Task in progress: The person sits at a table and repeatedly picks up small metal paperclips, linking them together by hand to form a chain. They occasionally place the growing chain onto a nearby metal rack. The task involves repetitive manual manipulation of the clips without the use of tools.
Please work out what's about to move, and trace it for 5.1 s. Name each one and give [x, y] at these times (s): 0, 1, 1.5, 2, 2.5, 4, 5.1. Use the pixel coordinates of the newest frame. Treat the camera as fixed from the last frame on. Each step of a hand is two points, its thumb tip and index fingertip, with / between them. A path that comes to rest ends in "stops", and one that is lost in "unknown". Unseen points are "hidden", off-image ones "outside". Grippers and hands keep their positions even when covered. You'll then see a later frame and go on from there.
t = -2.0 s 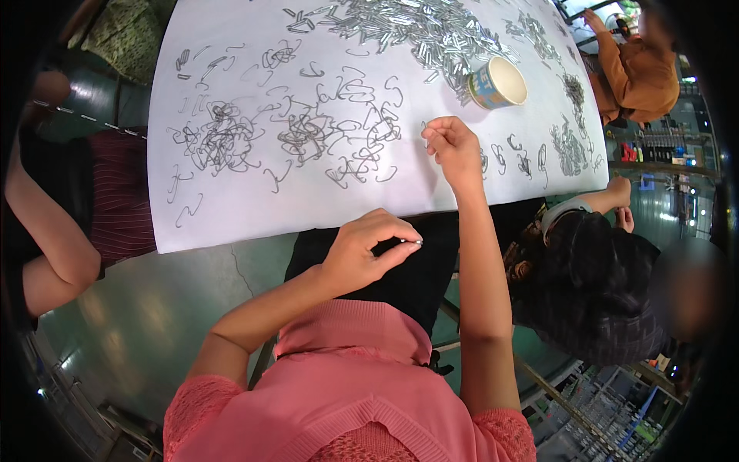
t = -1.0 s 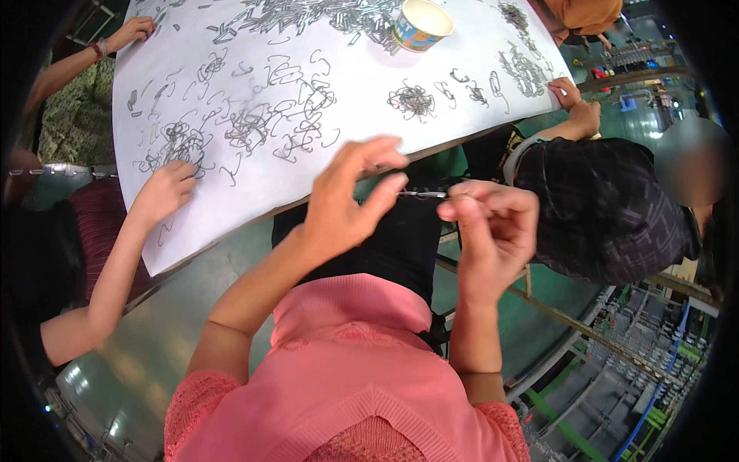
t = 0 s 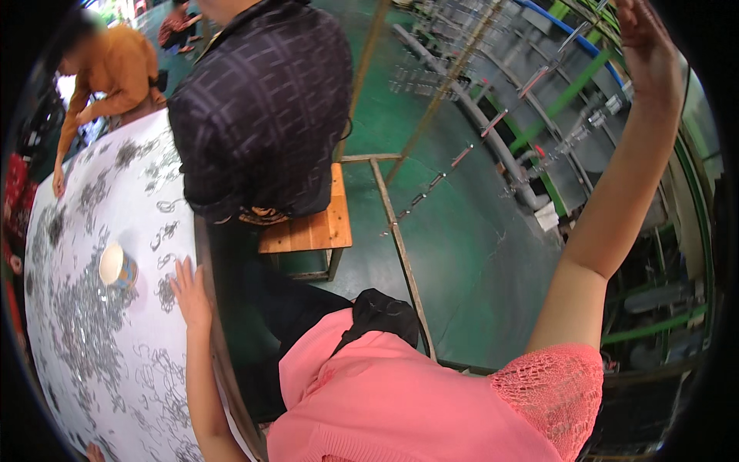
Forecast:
left hand: [201, 295]/[199, 268] [196, 297]/[196, 278] [194, 297]/[194, 278] [192, 299]/[193, 278] [198, 311]/[191, 293] [218, 421]/[203, 428] [226, 408]/[208, 406]

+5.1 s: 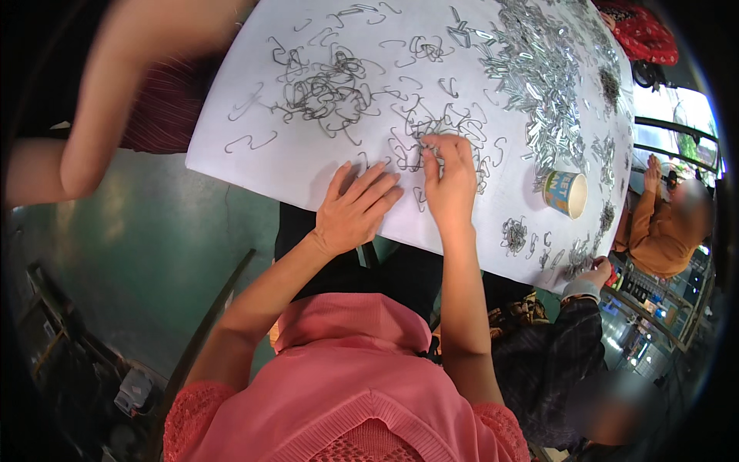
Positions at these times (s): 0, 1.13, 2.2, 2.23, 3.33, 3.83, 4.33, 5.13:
short chain of metal clips and hooks: hidden hidden [455, 214] [454, 214] [463, 233] [454, 229] [458, 230] hidden
left hand: [378, 205]/[396, 188] [347, 167]/[370, 150] [468, 129]/[483, 113] [476, 127]/[489, 110] [487, 170]/[502, 149] [528, 130]/[532, 118] [545, 153]/[544, 140] [610, 442]/[603, 449]
right hand: [433, 152]/[432, 141] [438, 123]/[440, 116] [464, 220]/[464, 216] [464, 221]/[464, 217] [467, 235]/[466, 231] [461, 237]/[462, 233] stops

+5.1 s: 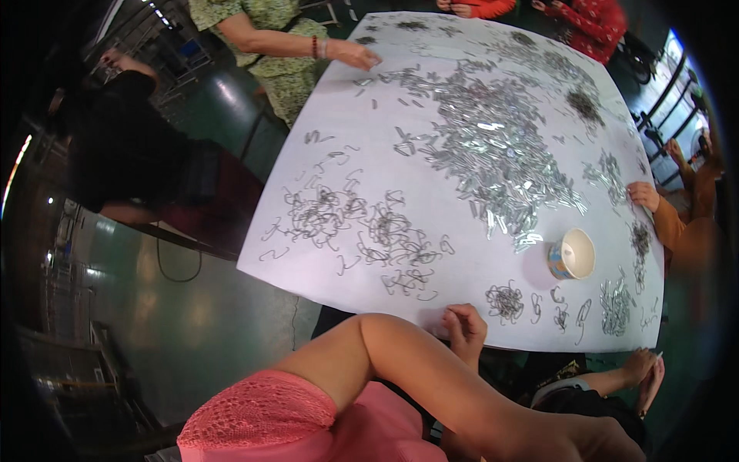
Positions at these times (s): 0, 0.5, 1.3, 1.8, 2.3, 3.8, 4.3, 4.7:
short chain of metal clips and hooks: hidden hidden [451, 322] [451, 325] [463, 329] [455, 298] [443, 298] [435, 295]
right hand: [448, 314]/[448, 311] [465, 305]/[465, 302] [455, 326]/[459, 323] [454, 324]/[456, 321] [466, 330]/[468, 328] [461, 300]/[463, 300] [458, 293]/[459, 293] [443, 294]/[446, 295]

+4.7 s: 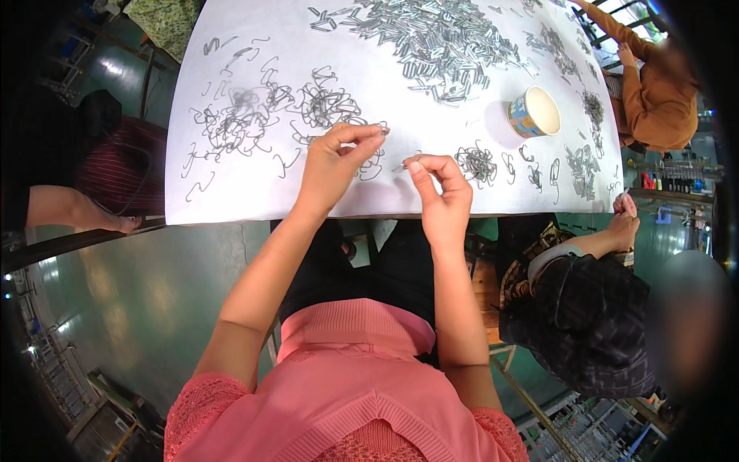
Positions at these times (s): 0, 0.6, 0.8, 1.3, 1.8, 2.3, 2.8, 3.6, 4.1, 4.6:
short chain of metal clips and hooks: [401, 167] [383, 157] [368, 148] [273, 182] [289, 195] [318, 191] [329, 194] [339, 202] [396, 207] [442, 215]
S-shaped wire hook: hidden hidden hidden hidden hidden hidden [329, 73] [357, 86] [421, 200] [460, 204]
left hand: [380, 143]/[381, 133] [382, 146]/[378, 143] [360, 150]/[358, 141] [276, 190]/[272, 178] [291, 202]/[286, 190] [318, 200]/[317, 190] [327, 202]/[327, 193] [338, 210]/[338, 199] [391, 216]/[393, 198] [435, 220]/[446, 198]
right hand: [411, 165]/[413, 166] [384, 164]/[391, 163] [372, 164]/[377, 156] [332, 101]/[326, 91] [338, 74]/[338, 71] [342, 72]/[345, 70] [335, 72]/[340, 70] [359, 84]/[359, 85] [422, 207]/[444, 186] [463, 216]/[484, 208]

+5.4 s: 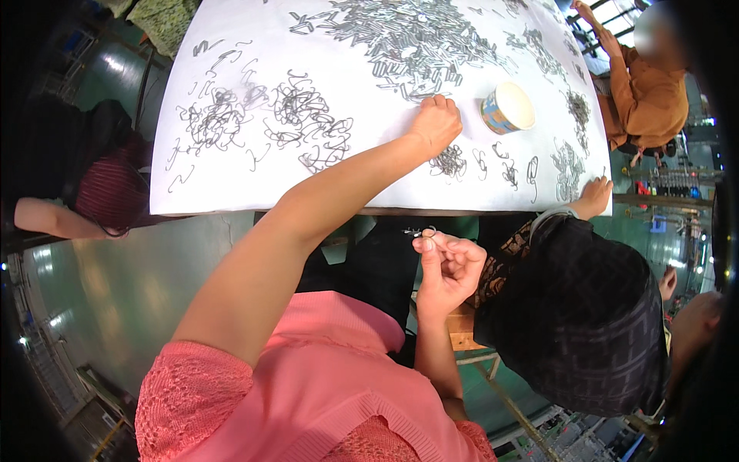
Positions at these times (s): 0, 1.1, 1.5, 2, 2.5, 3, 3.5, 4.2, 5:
short chain of metal clips and hooks: [416, 232] [337, 226] [316, 231] [308, 236] [303, 226] [302, 226] [304, 228] [297, 227] [314, 228]
left hand: [438, 125]/[438, 115] [327, 231]/[327, 221] [314, 238]/[312, 228] [307, 240]/[302, 231] [302, 231]/[296, 221] [301, 230]/[294, 222] [301, 231]/[295, 223] [296, 232]/[288, 224] [313, 234]/[310, 224]
right hand: [425, 243]/[451, 244] [341, 240]/[354, 239] [357, 195]/[360, 185] [336, 109]/[322, 101] [301, 89]/[275, 84] [288, 99]/[271, 92] [284, 87]/[277, 84] [260, 113]/[251, 101] [347, 147]/[352, 146]

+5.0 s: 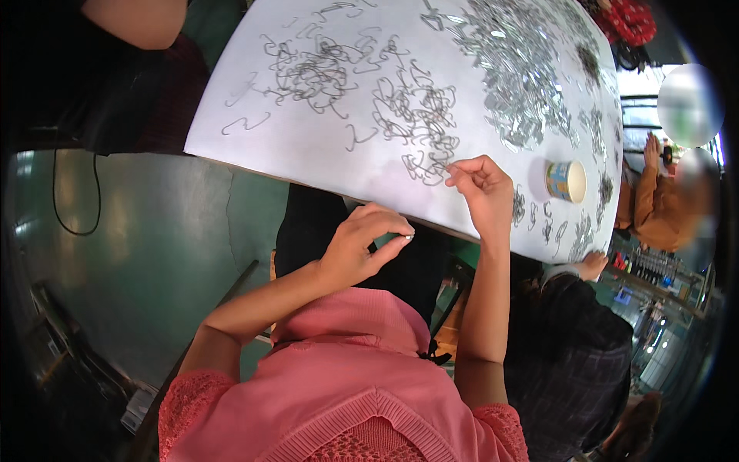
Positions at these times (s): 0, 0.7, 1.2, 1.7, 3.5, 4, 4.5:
short chain of metal clips and hooks: [408, 237] [432, 245] [454, 254] [472, 259] [421, 253] [418, 243] [416, 242]
S-shaped wire hook: [446, 172] [452, 258] [470, 255] hidden hidden hidden hidden
left hand: [402, 240]/[407, 232] [430, 251]/[437, 243] [444, 249]/[463, 227] [486, 118]/[485, 111] [415, 260]/[418, 252] [411, 250]/[414, 243] [410, 249]/[411, 243]
right hand: [455, 168]/[456, 167] [465, 256]/[469, 245] [474, 259]/[486, 254] [479, 267]/[495, 264] [359, 107]/[350, 93] [356, 99]/[354, 89] [345, 108]/[353, 103]

